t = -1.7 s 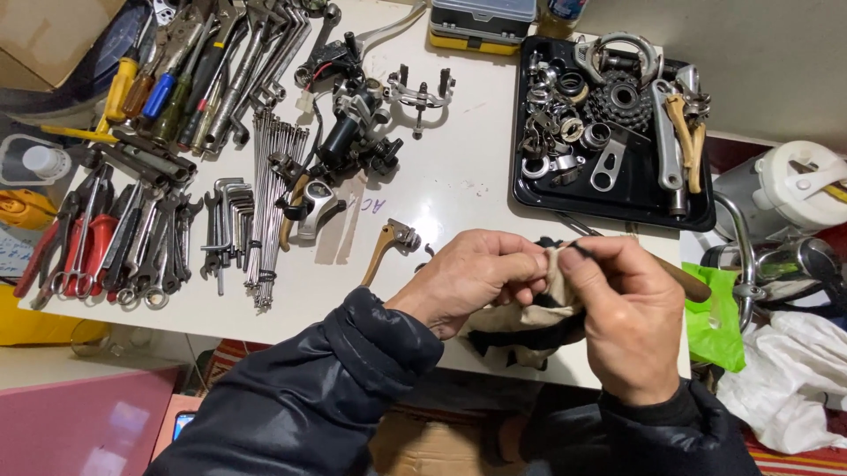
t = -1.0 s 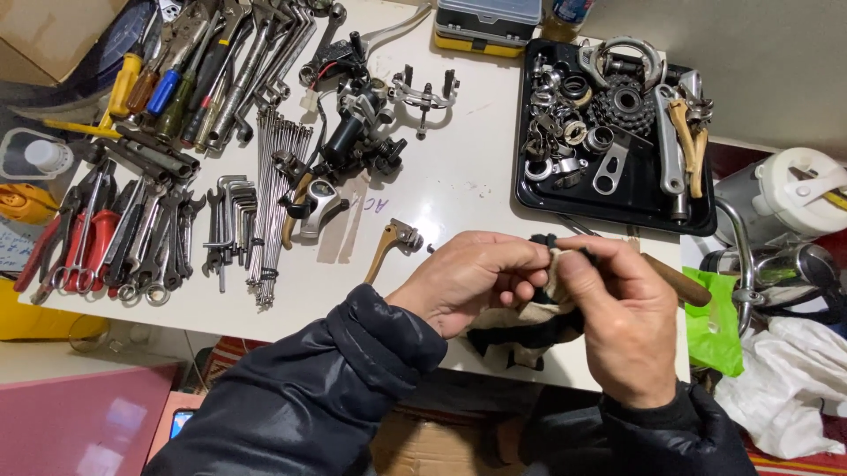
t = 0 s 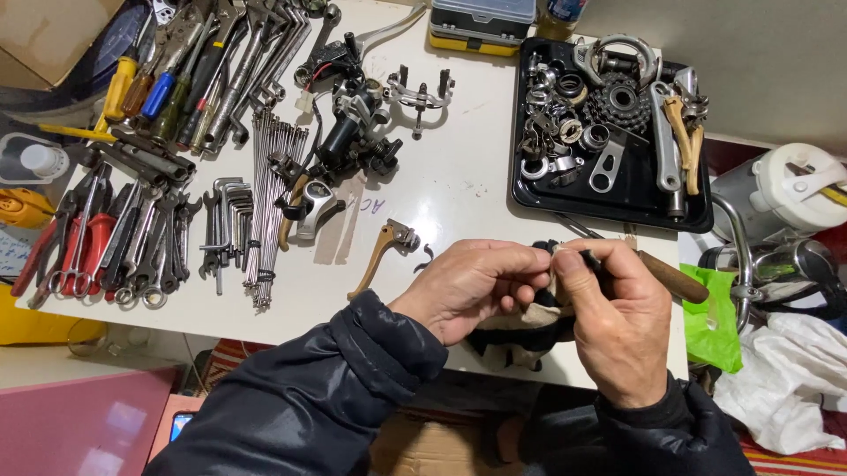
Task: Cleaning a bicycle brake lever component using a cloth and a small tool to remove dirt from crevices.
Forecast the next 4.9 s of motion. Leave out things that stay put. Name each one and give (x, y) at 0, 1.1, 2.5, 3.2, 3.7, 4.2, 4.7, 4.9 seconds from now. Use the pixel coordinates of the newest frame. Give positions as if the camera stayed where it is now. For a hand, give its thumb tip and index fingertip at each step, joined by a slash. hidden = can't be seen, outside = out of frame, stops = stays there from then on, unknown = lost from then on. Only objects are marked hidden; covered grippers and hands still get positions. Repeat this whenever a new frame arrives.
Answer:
right hand: (564, 255)/(558, 260) (570, 255)/(567, 255) (582, 255)/(578, 243) (578, 257)/(574, 242) (578, 258)/(575, 240) (565, 263)/(568, 247) stops

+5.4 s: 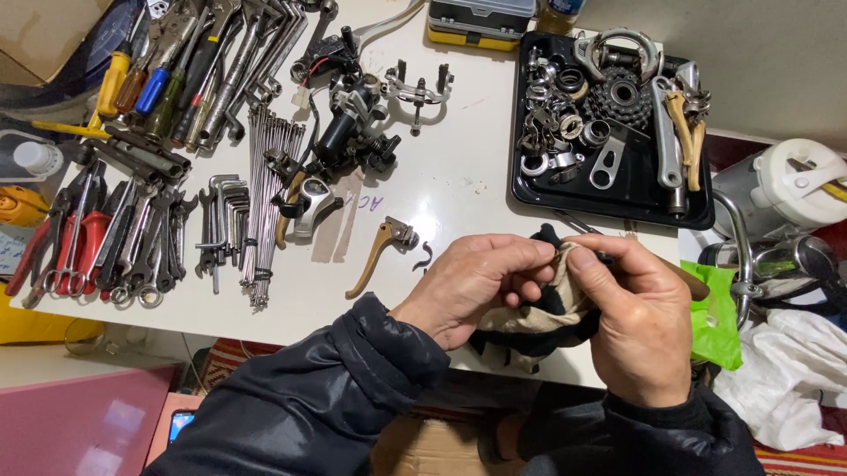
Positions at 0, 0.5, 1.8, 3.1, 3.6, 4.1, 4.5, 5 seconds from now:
left hand: (551, 249)/(550, 265) (554, 250)/(552, 264) (549, 255)/(551, 269) (558, 260)/(561, 280) (558, 262)/(553, 284) (555, 256)/(558, 273) (557, 259)/(555, 276) (554, 254)/(553, 265)
right hand: (574, 255)/(573, 241) (576, 254)/(580, 243) (564, 264)/(568, 255) (579, 261)/(586, 250) (574, 263)/(580, 252) (575, 261)/(583, 250) (577, 263)/(585, 252) (582, 257)/(592, 240)

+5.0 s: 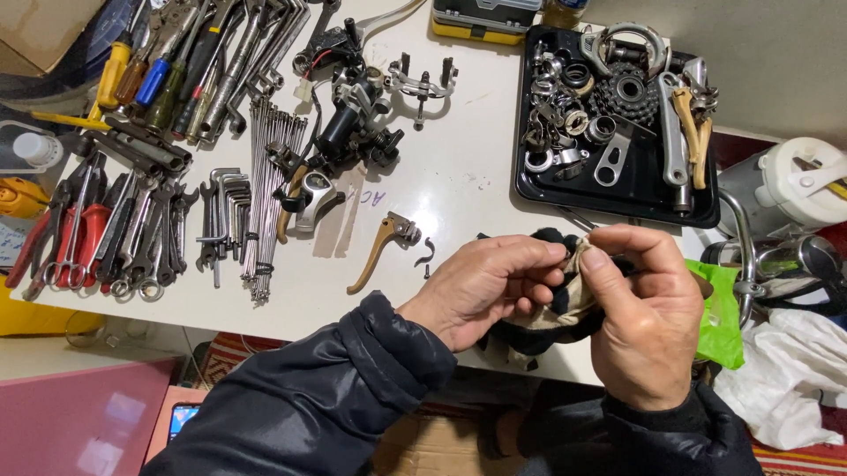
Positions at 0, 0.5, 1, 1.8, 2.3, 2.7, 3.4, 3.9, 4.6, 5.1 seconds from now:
black and cream striped cloth: (549, 312) (547, 310) (542, 312) (538, 321) (534, 321) (530, 320) (521, 323) stops
small metal nut: (573, 250) (572, 250) (572, 250) (570, 253) (568, 254) (562, 253) (556, 262) (548, 265) (554, 261) (548, 264)
left hand: (561, 251)/(559, 261) (561, 245)/(561, 258) (557, 241)/(555, 255) (566, 256)/(565, 257) (562, 258)/(567, 248) (560, 256)/(560, 256) (553, 263)/(549, 264) (547, 262)/(537, 274) (551, 261)/(552, 258) (547, 268)/(550, 269)
right hand: (589, 253)/(600, 237) (581, 255)/(584, 242) (580, 261)/(582, 250) (578, 261)/(576, 262) (579, 261)/(576, 257) (569, 263)/(566, 244) (565, 269)/(566, 266) (555, 274)/(553, 270) (563, 266)/(563, 266) (558, 270)/(555, 268)

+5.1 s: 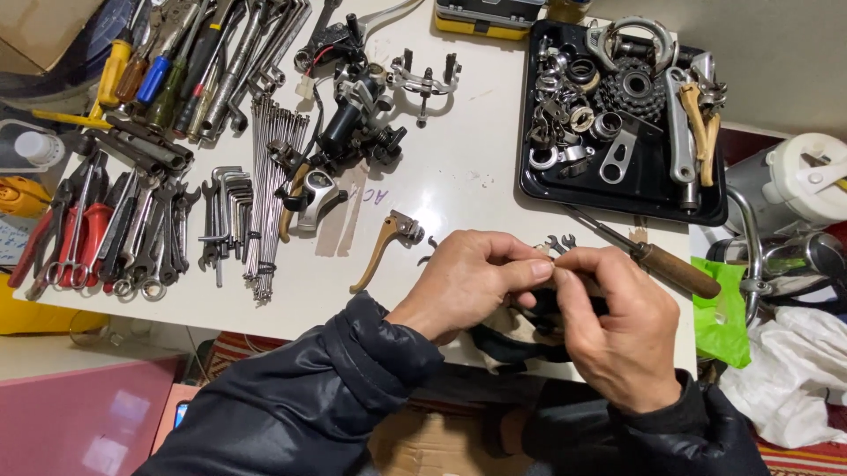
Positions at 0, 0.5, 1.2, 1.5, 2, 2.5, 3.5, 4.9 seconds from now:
black and cream striped cloth: (529, 328) (528, 316) (485, 327) stops
tan-handled brake lever: (386, 235) (386, 235) (386, 235) (393, 231) (400, 226) (404, 227) (367, 248) (374, 278)
small metal nut: (553, 264) (536, 259) hidden hidden hidden hidden hidden (441, 279)
left hand: (552, 268)/(555, 269) (530, 254)/(535, 264) (516, 239)/(518, 248) (449, 259)/(434, 264) (410, 263)/(399, 259) (403, 245)/(408, 206) (390, 226)/(392, 206) (414, 258)/(426, 229)
right hand: (563, 270)/(561, 268) (588, 266)/(579, 254) (556, 260)/(555, 260) (556, 260)/(555, 263) (521, 274)/(511, 264) (454, 291)/(450, 303) (436, 267)/(446, 268) (454, 244)/(451, 237)

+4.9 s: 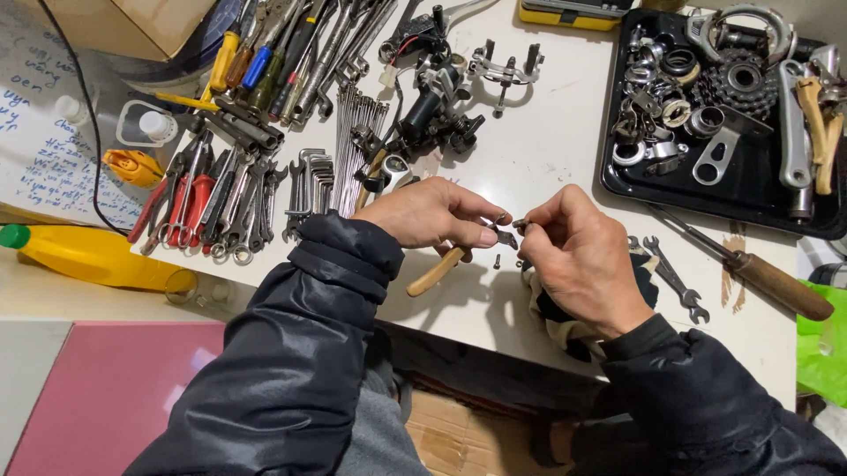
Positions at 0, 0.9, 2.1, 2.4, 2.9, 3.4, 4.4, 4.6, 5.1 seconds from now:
tan-handled brake lever: (450, 259) (465, 251) (486, 268) (494, 268) (492, 267) (499, 271) (530, 269) stops
curved metal clamp band: (520, 223) (528, 211) (530, 221) (538, 224) (537, 214) (541, 231) (523, 227) (519, 229) (520, 220)
left hand: (493, 241)/(505, 216) (520, 230)/(526, 218) (519, 227)/(522, 224) (527, 230)/(533, 222) (519, 219)/(530, 209) (523, 240)/(535, 228) (531, 241)/(528, 225) (524, 242)/(524, 231) (527, 233)/(530, 240)
right hand: (535, 231)/(532, 224) (534, 225)/(546, 201) (536, 232)/(539, 203) (550, 227)/(542, 208) (554, 230)/(540, 198) (559, 234)/(543, 213) (531, 223)/(540, 208) (524, 225)/(534, 212) (523, 215)/(535, 205)

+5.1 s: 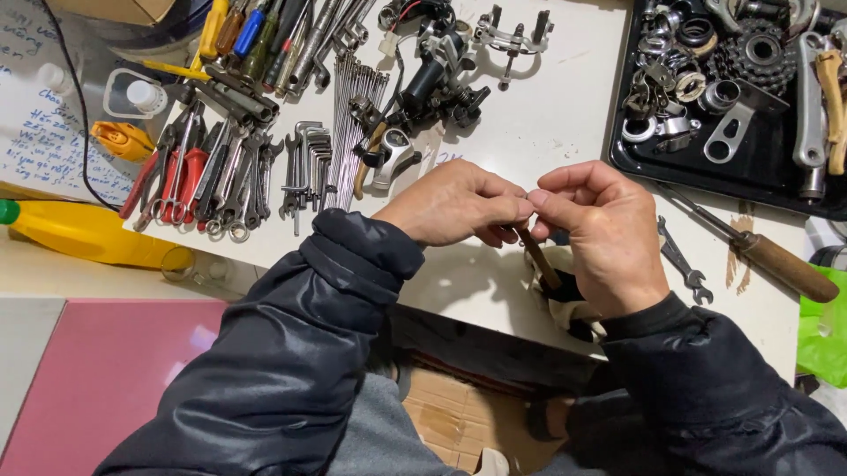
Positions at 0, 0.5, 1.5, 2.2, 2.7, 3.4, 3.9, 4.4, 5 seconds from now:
tan-handled brake lever: (529, 243) (533, 228) (482, 178) (492, 166) (497, 177) (511, 198) (516, 200) (506, 191) (509, 190)
curved metal clamp band: (525, 197) (526, 187) (472, 160) (477, 163) (481, 183) (491, 212) stops
small dark screw: (499, 241) (499, 241) (499, 241) (507, 223) (512, 209) (498, 211) (503, 212) stops
left hand: (533, 211)/(535, 218) (537, 207)/(517, 210) (476, 168)/(471, 162) (483, 167)/(478, 164) (487, 191)/(483, 186) (500, 226)/(501, 207) (506, 227)/(506, 207) (509, 222)/(502, 203) (512, 222)/(505, 206)
right hand: (528, 192)/(541, 181) (532, 188)/(537, 177) (494, 251)/(508, 243) (507, 235)/(515, 239) (514, 211)/(519, 221) (503, 217)/(504, 220) (513, 218)/(508, 219) (519, 217)/(513, 214) (522, 215)/(515, 213)

